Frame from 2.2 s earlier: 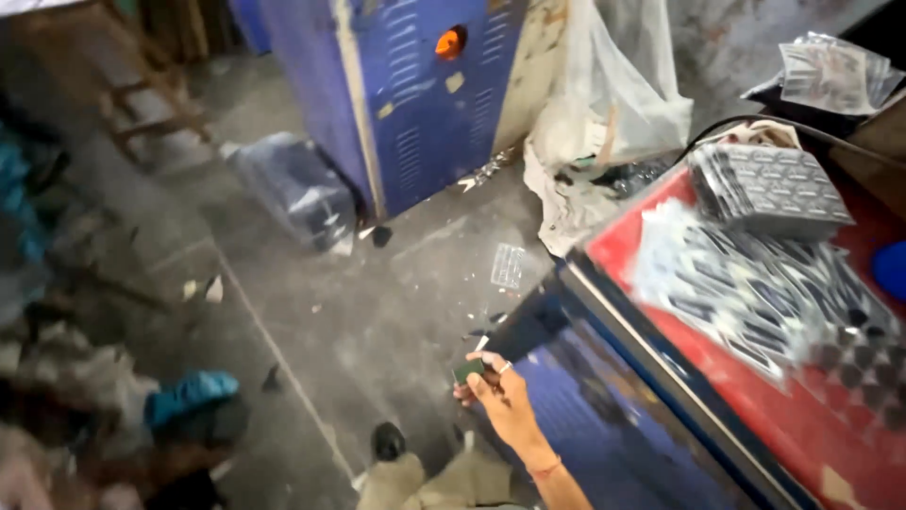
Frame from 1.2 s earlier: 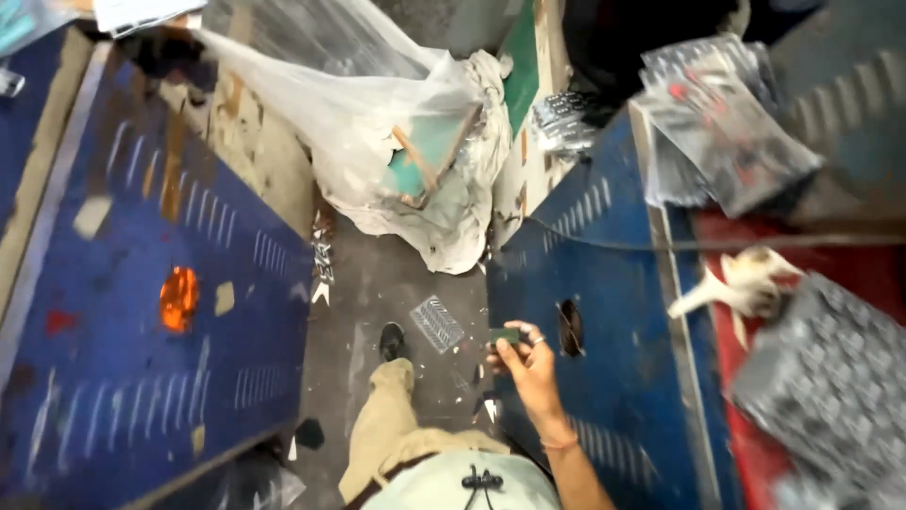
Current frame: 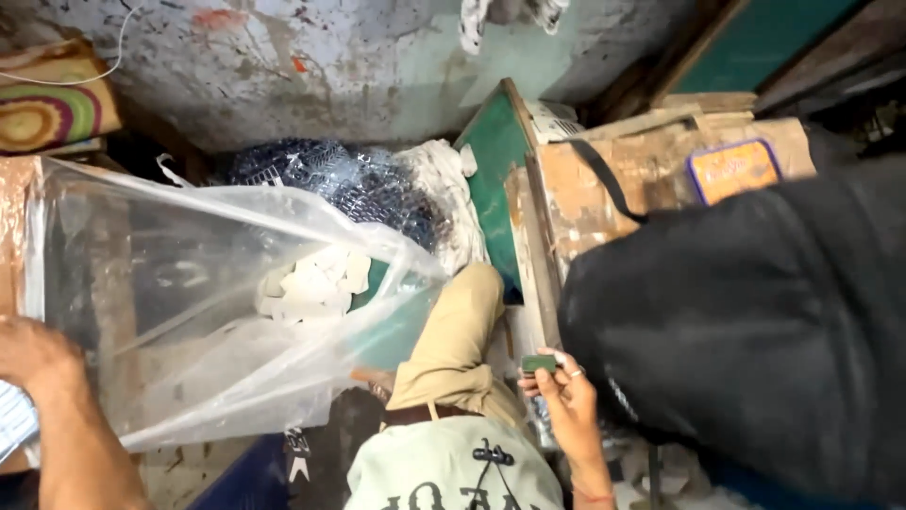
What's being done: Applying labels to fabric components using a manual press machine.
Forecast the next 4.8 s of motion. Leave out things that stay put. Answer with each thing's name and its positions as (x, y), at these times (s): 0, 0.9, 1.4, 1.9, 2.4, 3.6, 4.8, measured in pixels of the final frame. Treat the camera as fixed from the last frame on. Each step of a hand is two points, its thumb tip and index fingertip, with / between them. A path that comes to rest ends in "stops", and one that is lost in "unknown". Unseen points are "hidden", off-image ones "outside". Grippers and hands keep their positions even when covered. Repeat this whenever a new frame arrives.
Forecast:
small green die block: (538, 364) (378, 27) outside outside outside hidden outside
left hand: (58, 325)/(24, 321) (50, 271)/outside outside outside outside outside outside
right hand: (540, 370)/(537, 350) (382, 21)/(380, 22) outside outside outside outside outside

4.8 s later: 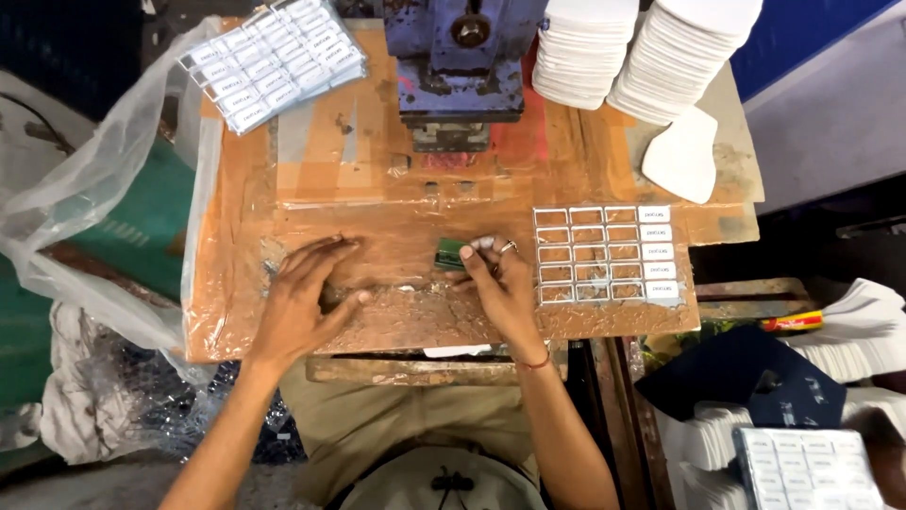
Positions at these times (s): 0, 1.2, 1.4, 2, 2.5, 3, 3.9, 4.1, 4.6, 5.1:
small green die block: (452, 255) (452, 158) (451, 158) (451, 160) (449, 159) (450, 156) hidden hidden hidden hidden
left hand: (372, 298)/(357, 247) (440, 173)/(427, 155) (436, 174)/(421, 153) (432, 170)/(416, 151) (429, 171)/(415, 145) (420, 166)/(417, 113) (363, 128)/(372, 79) (363, 126)/(373, 81) (363, 125)/(376, 84) (357, 129)/(367, 137)
right hand: (468, 250)/(466, 256) (472, 159)/(491, 147) (470, 161)/(487, 145) (471, 157)/(487, 139) (468, 160)/(482, 155) (488, 156)/(497, 147) (519, 146)/(527, 103) (518, 146)/(525, 104) (520, 148)/(525, 108) (579, 207)/(574, 213)

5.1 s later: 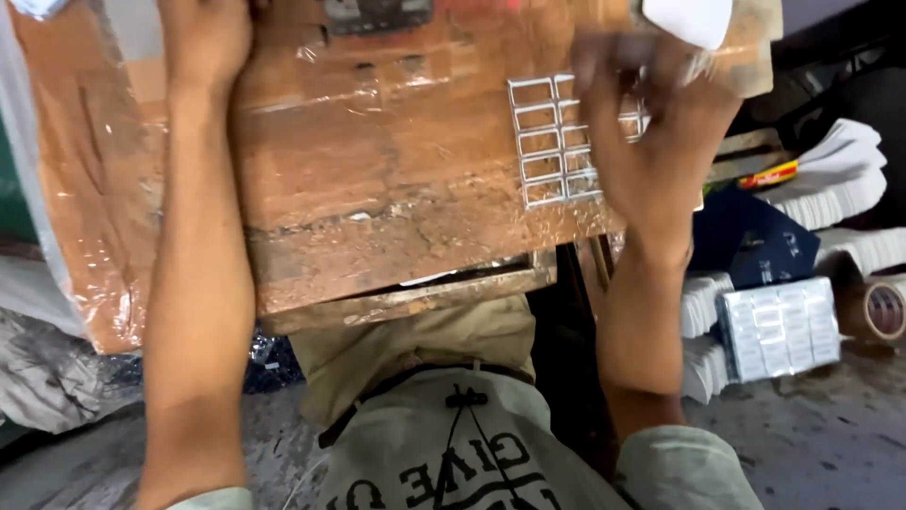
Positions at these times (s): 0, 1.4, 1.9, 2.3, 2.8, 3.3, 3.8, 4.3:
wooden tool drawer: (411, 295) (408, 297) (408, 308) (412, 308) (412, 308) (412, 308) (412, 308) (430, 307)
left hand: outside outside outside outside outside outside outside (406, 346)/(404, 322)
right hand: (595, 65)/(590, 74) (456, 315)/(458, 292) (461, 298)/(465, 288) (516, 254)/(510, 246) unknown

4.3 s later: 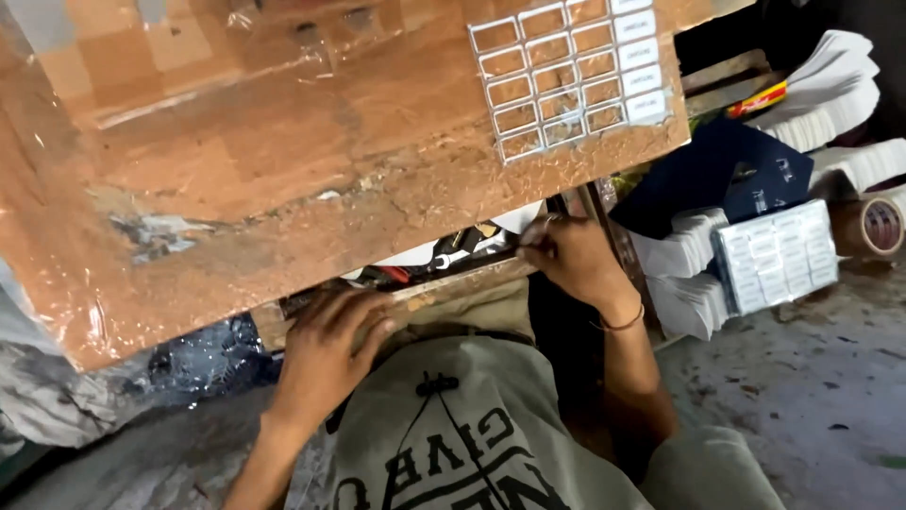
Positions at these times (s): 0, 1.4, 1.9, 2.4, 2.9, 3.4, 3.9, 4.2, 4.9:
white labelled fabric piece: hidden (523, 225) (545, 274) (476, 38) stops
white labelled fabric piece: hidden hidden (589, 295) (480, 115) stops
white labelled fabric piece: hidden hidden (511, 230) (511, 230) (502, 245) (538, 231) (433, 285) (419, 271) hidden
bunch of white fabric pieces: (408, 256) (408, 256) (408, 256) (408, 256) (405, 282) (364, 317) (354, 309) (349, 296) (408, 267)
left hand: (388, 323)/(383, 300) (410, 340)/(385, 302) (390, 316)/(363, 277) (409, 290)/(411, 260) (362, 319)/(373, 297) (334, 383)/(350, 358) (335, 368)/(340, 351) (332, 348)/(339, 340) (419, 303)/(422, 279)
right hand: (521, 257)/(519, 242) (557, 223)/(544, 204) (632, 279)/(603, 257) (531, 157)/(531, 105) (515, 272)/(514, 208) (573, 248)/(575, 229) (428, 337)/(416, 319) (702, 180)/(708, 175) (807, 272)/(812, 261)

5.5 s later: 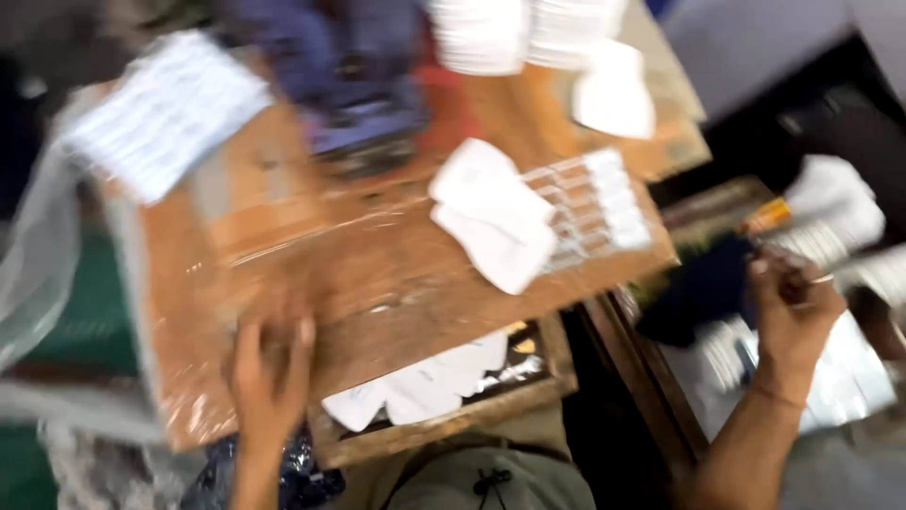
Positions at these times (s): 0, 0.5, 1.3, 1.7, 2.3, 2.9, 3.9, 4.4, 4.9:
left hand: (306, 323)/(287, 297) (341, 128)/(352, 109) (364, 116)/(366, 101) (365, 114)/(362, 98) (366, 115)/(360, 97) (365, 115)/(359, 96) (359, 119)/(355, 98) (359, 117)/(350, 89) (354, 123)/(351, 99)
right hand: (755, 267)/(758, 258) (434, 117)/(441, 73) (415, 115)/(408, 89) (424, 124)/(417, 89) (411, 95)/(415, 60) (457, 98)/(444, 88) (436, 112)/(441, 101) (440, 103)/(441, 88) (450, 93)/(440, 77)

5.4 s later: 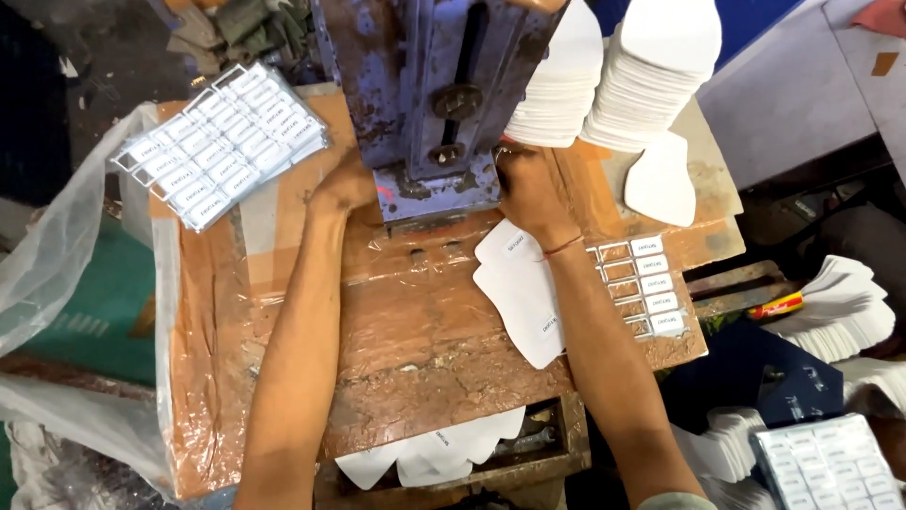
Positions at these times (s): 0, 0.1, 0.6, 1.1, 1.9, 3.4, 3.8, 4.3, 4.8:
white labelled fabric piece: (518, 258) (518, 258) (518, 258) (518, 258) (518, 258) (557, 246) (493, 483) hidden hidden
white labelled fabric piece: (522, 316) (522, 316) (522, 316) (522, 316) (522, 316) (510, 295) outside hidden hidden
left hand: (401, 192)/(400, 163) (403, 193)/(402, 165) (403, 184)/(404, 150) (377, 192)/(376, 142) (389, 170)/(396, 145) (476, 303)/(467, 286) outside/(367, 478) (372, 488)/(366, 461) (358, 341)/(339, 313)
right hand: (487, 178)/(485, 167) (486, 177)/(484, 165) (484, 185)/(485, 175) (481, 184)/(490, 174) (491, 156)/(496, 155) (575, 309)/(598, 280) outside/(517, 486) (551, 434)/(553, 426) (663, 218)/(672, 188)

